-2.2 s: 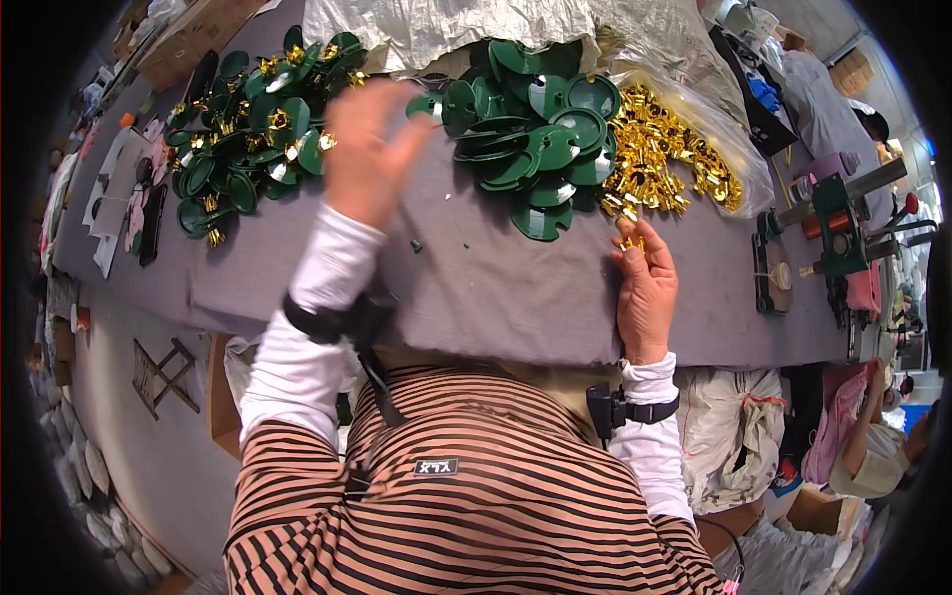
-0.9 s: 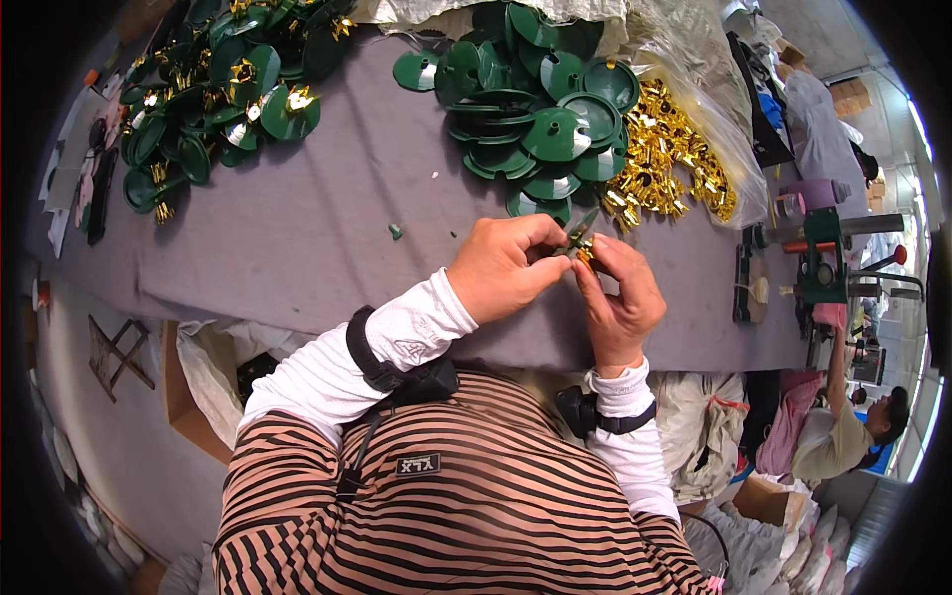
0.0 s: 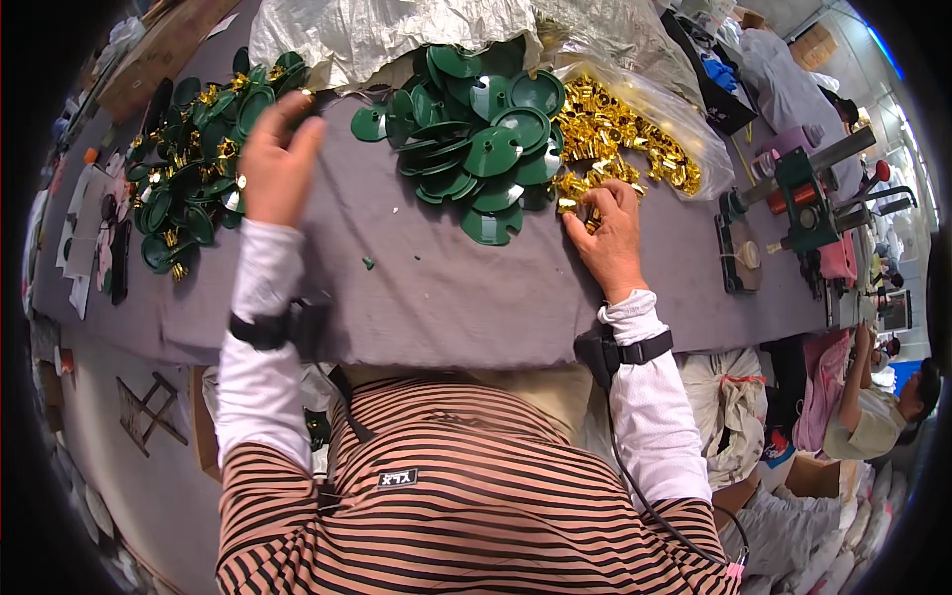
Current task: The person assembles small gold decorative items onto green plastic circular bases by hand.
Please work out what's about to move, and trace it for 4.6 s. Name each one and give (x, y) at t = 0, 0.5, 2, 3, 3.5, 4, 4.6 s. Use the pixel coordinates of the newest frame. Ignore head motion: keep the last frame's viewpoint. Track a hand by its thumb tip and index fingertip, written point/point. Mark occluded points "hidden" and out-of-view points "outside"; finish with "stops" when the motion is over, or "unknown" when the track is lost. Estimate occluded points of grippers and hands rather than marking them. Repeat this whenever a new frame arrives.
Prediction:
green plastic disc: hidden (460, 198) (519, 222) (372, 138) (314, 111) stops
small gold ornament: hidden (636, 216) (561, 247) hidden hidden hidden hidden
green plastic disc: hidden hidden hidden hidden (404, 133) (511, 214) (430, 158)
small gold ornament: hidden hidden hidden hidden (560, 235) (528, 227) (442, 158)
left hand: (322, 121)/(308, 99) (473, 244)/(472, 211) (515, 252)/(512, 241) (380, 114)/(374, 102) (406, 131)/(396, 125) (511, 226)/(505, 216) (406, 156)/(401, 139)
right hand: (573, 219)/(588, 201) (619, 204)/(627, 197) (539, 259)/(551, 232) (547, 238)/(554, 208) (550, 246)/(562, 216) (525, 240)/(535, 219) (518, 227)/(520, 210)

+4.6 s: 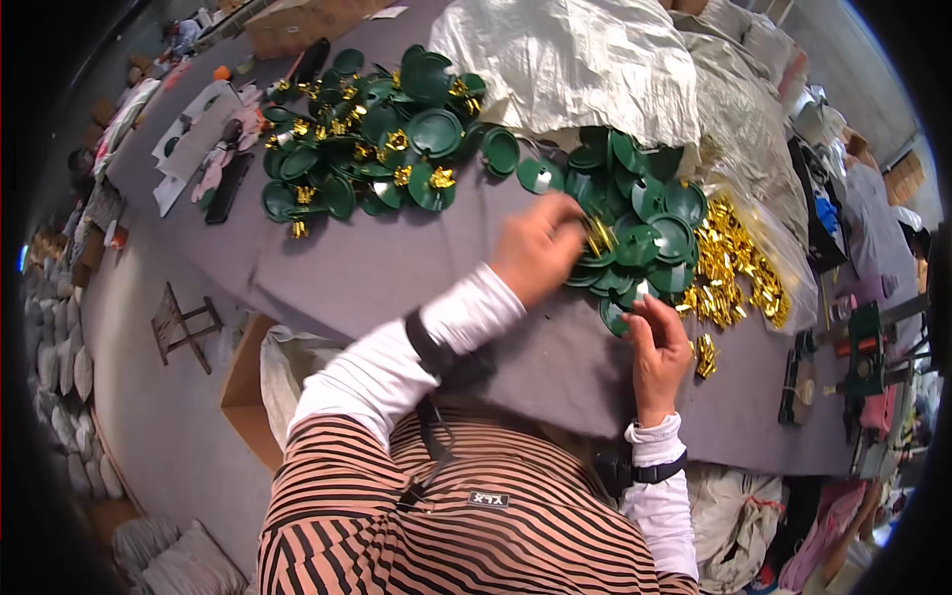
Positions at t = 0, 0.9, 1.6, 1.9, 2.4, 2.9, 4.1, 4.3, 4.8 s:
green plastic disc: (500, 150) (500, 150) (477, 147) (489, 146) (502, 130) (493, 127) (430, 65) hidden hidden
small gold ornament: hidden (484, 163) (482, 157) (459, 152) hidden hidden hidden hidden hidden
green plastic disc: (589, 232) (344, 60) hidden hidden hidden hidden hidden hidden hidden
green plastic disc: (540, 176) (540, 176) (540, 176) (540, 176) (540, 176) (540, 176) (540, 176) (541, 176) (587, 226)
small gold ornament: hidden hidden hidden hidden (692, 332) (686, 352) (676, 348) (683, 348) (685, 343)
left hand: (569, 223)/(567, 205) (392, 84)/(387, 76) (487, 144)/(483, 123) (511, 176)/(531, 162) (545, 193)/(551, 174) (476, 124)/(465, 102) (444, 73)/(422, 47) (535, 168)/(526, 139) (578, 239)/(572, 218)
right hand: (639, 317)/(644, 301) (632, 324)/(633, 310) (630, 324)/(629, 313) (622, 331)/(622, 318) (676, 347)/(689, 330) (684, 360)/(693, 341) (671, 349)/(684, 336) stops

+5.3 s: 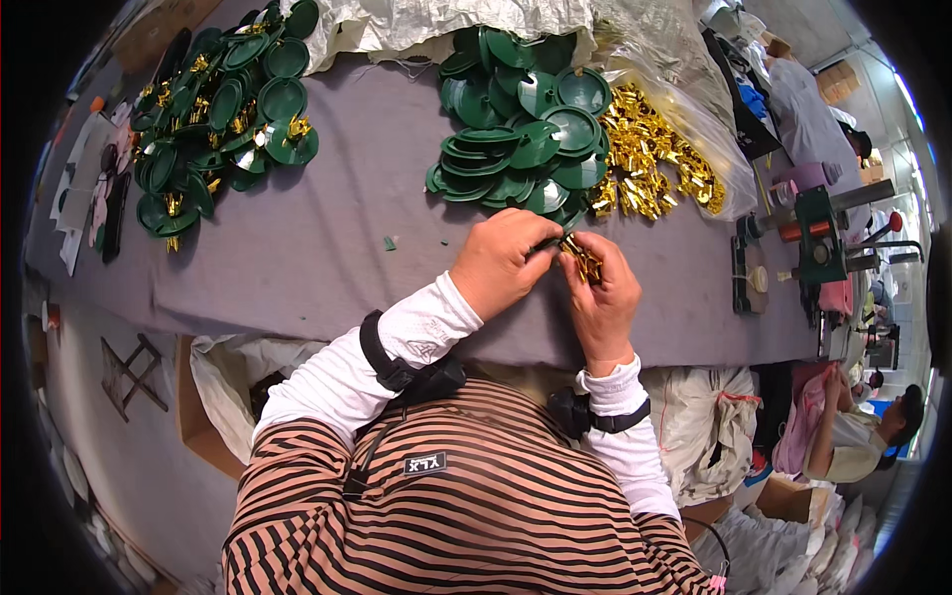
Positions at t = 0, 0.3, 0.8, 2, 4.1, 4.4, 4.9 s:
green plastic disc: (547, 242) (547, 230) (238, 41) hidden hidden hidden hidden
small gold ornament: (571, 245) (561, 248) (239, 27) hidden hidden hidden hidden
green plastic disc: hidden hidden hidden (481, 165) (565, 218) (568, 221) (290, 33)
small gold ornament: hidden hidden hidden (599, 248) (582, 225) (582, 230) (323, 28)
left hand: (549, 248)/(553, 226) (545, 244)/(551, 224) (264, 44)/(218, 39) (481, 153)/(469, 146) (556, 245)/(545, 231) (559, 252)/(555, 232) (327, 62)/(295, 41)
right hand: (568, 255)/(583, 238) (568, 243)/(577, 222) (590, 246)/(594, 234) (583, 245)/(594, 230) (573, 240)/(585, 236) (579, 241)/(589, 237) (644, 232)/(627, 227)

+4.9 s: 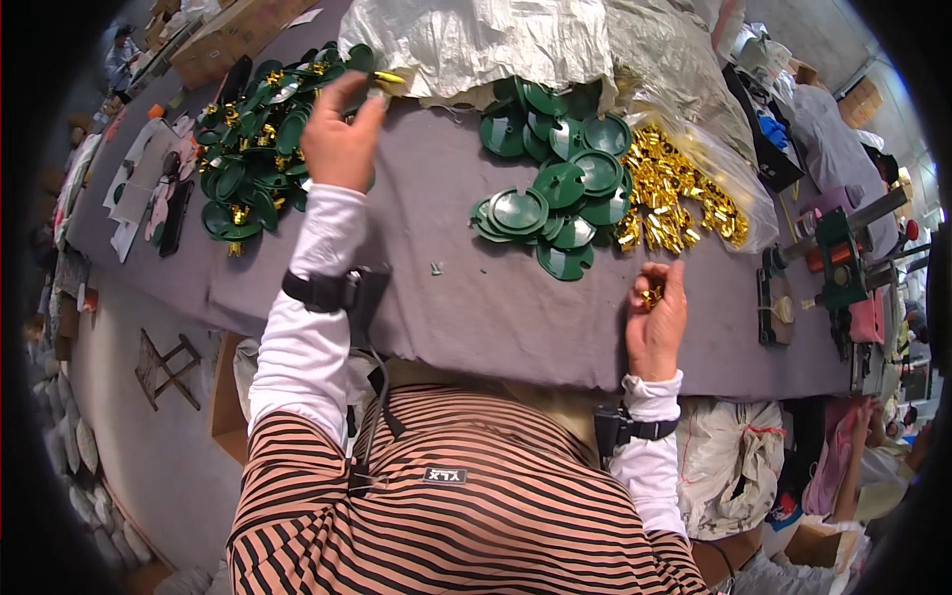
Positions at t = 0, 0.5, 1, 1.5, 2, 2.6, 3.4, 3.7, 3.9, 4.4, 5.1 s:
green plastic disc: (361, 82) (370, 129) (370, 129) (370, 129) (370, 129) (370, 129) (370, 129) (370, 129) (370, 129) hidden hidden
small gold ornament: (387, 77) (383, 101) (380, 126) (380, 126) (380, 126) (380, 126) (380, 126) (380, 126) (380, 126) hidden hidden
green plastic disc: (518, 210) (526, 206) (577, 229) (587, 249) (547, 204) hidden hidden hidden hidden hidden hidden
small gold ornament: (652, 296) (643, 280) (612, 255) (604, 260) (553, 206) hidden hidden hidden hidden hidden hidden
green plastic disc: hidden hidden (560, 187) (560, 187) (563, 186) (566, 185) (593, 244) (601, 251) (603, 263) (362, 67) (370, 130)
small gold ornament: hidden hidden hidden hidden hidden (637, 254) (611, 262) (612, 264) (615, 272) (385, 73) (378, 128)
green plastic disc: hidden hidden hidden hidden hidden hidden hidden hidden hidden (546, 257) (577, 242)
left hand: (391, 108)/(363, 87) (523, 229)/(521, 212) (568, 250)/(559, 243) (578, 279)/(578, 261) (518, 206)/(512, 194) (570, 203)/(551, 168) (588, 263)/(592, 242) (589, 271)/(600, 252) (592, 277)/(605, 258) (411, 88)/(381, 57) (570, 253)/(571, 241)
right hand: (669, 268)/(654, 264) (643, 281)/(650, 267) (609, 267)/(620, 255) (599, 271)/(613, 266) (623, 262)/(638, 248) (623, 269)/(638, 249) (604, 269)/(618, 252) (610, 270)/(614, 259) (618, 276)/(625, 263) (636, 273)/(647, 260) (605, 281)/(618, 259)

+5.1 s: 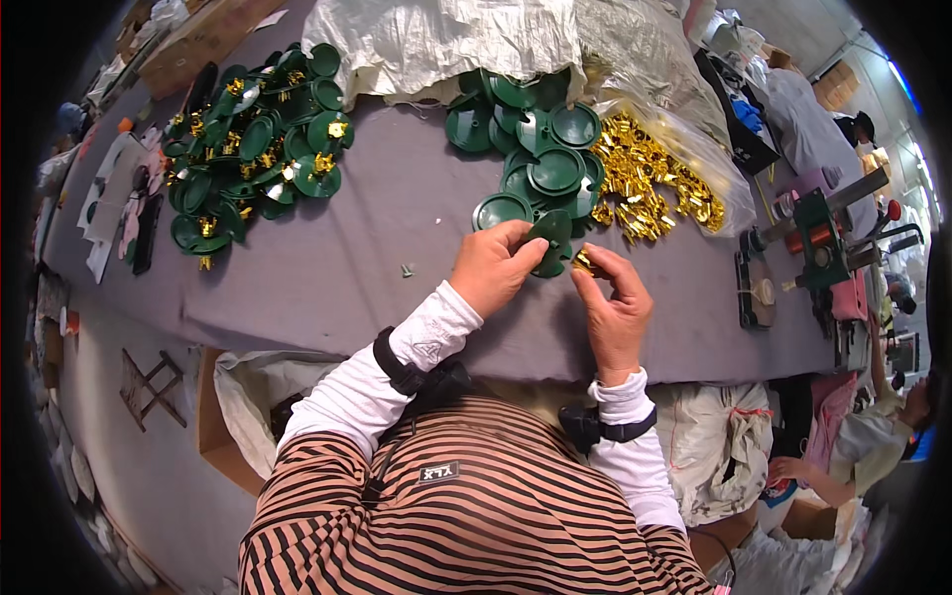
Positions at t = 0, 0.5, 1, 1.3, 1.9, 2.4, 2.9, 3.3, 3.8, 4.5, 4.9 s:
small gold ornament: (583, 259) (573, 259) (549, 231) hidden hidden hidden hidden hidden hidden hidden hidden
green plastic disc: (501, 214) (501, 214) (501, 214) (501, 214) (553, 225) (556, 229) (566, 237) hidden hidden hidden hidden
small gold ornament: hidden hidden hidden (601, 216) (590, 242) (576, 250) (578, 246) hidden hidden hidden hidden
green plastic disc: hidden hidden hidden hidden hidden hidden hidden (554, 173) (550, 201) (575, 233) (582, 235)
small gold ornament: hidden hidden hidden hidden hidden hidden hidden (646, 230) (627, 239) (588, 242) (585, 260)
left hand: (540, 247)/(542, 235) (549, 253)/(558, 246) (519, 228)/(515, 211) (373, 94)/(338, 67) (539, 228)/(542, 224) (551, 245)/(556, 234) (554, 258)/(561, 233) (403, 98)/(371, 63) (550, 195)/(548, 180) (567, 251)/(567, 235) (564, 255)/(571, 234)
right hand: (579, 273)/(591, 250) (571, 269)/(580, 249) (578, 248)/(589, 230) (599, 228)/(604, 205) (584, 253)/(599, 222) (572, 262)/(584, 241) (571, 258)/(580, 241) (633, 239)/(655, 216) (616, 245)/(627, 230) (579, 250)/(588, 226) (601, 245)/(584, 239)

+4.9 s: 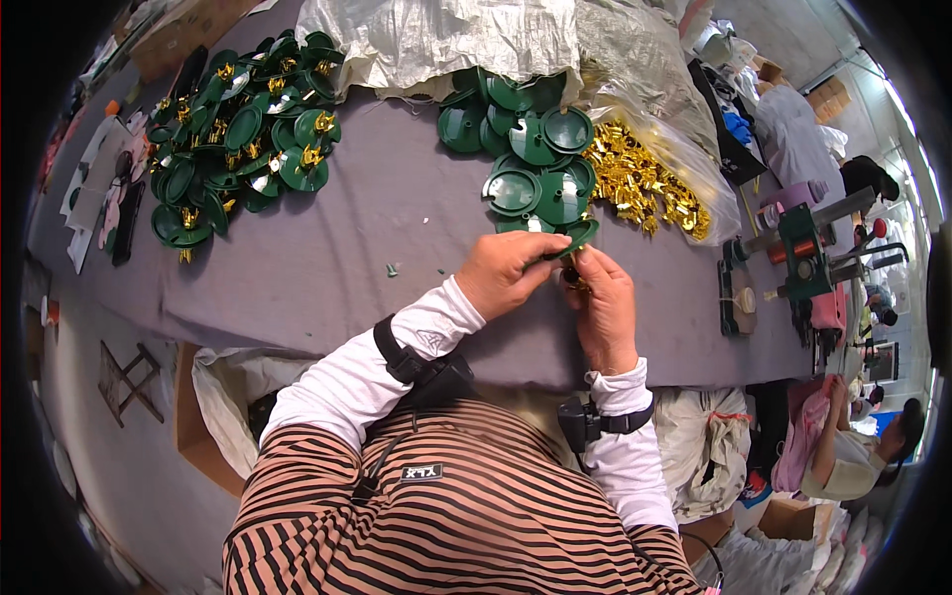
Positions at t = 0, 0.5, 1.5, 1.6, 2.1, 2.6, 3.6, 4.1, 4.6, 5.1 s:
green plastic disc: (513, 190) (513, 190) (520, 195) (510, 182) (547, 210) (531, 210) (372, 105) stops
small gold ornament: hidden (632, 250) (615, 254) (606, 250) (561, 234) (541, 214) (363, 117) stops
green plastic disc: hidden hidden hidden hidden hidden hidden (559, 227) (578, 232) (594, 244) (610, 252)
small gold ornament: hidden hidden hidden hidden hidden (591, 253) (604, 247) (582, 257) (608, 259) (620, 276)
left hand: (552, 260)/(560, 239) (403, 95)/(398, 86) (513, 229)/(508, 215) (510, 198)/(500, 188) (537, 230)/(526, 224) (520, 216)/(511, 208) (557, 232)/(552, 217) (565, 248)/(564, 232) (580, 271)/(584, 250) (597, 278)/(599, 265)
right hand: (589, 251)/(572, 244) (636, 258)/(634, 239) (614, 258)/(616, 242) (606, 259)/(610, 243) (556, 242)/(567, 221) (600, 236)/(594, 220) (604, 249)/(614, 227) (587, 262)/(589, 243) (612, 258)/(611, 251) (629, 271)/(624, 263)

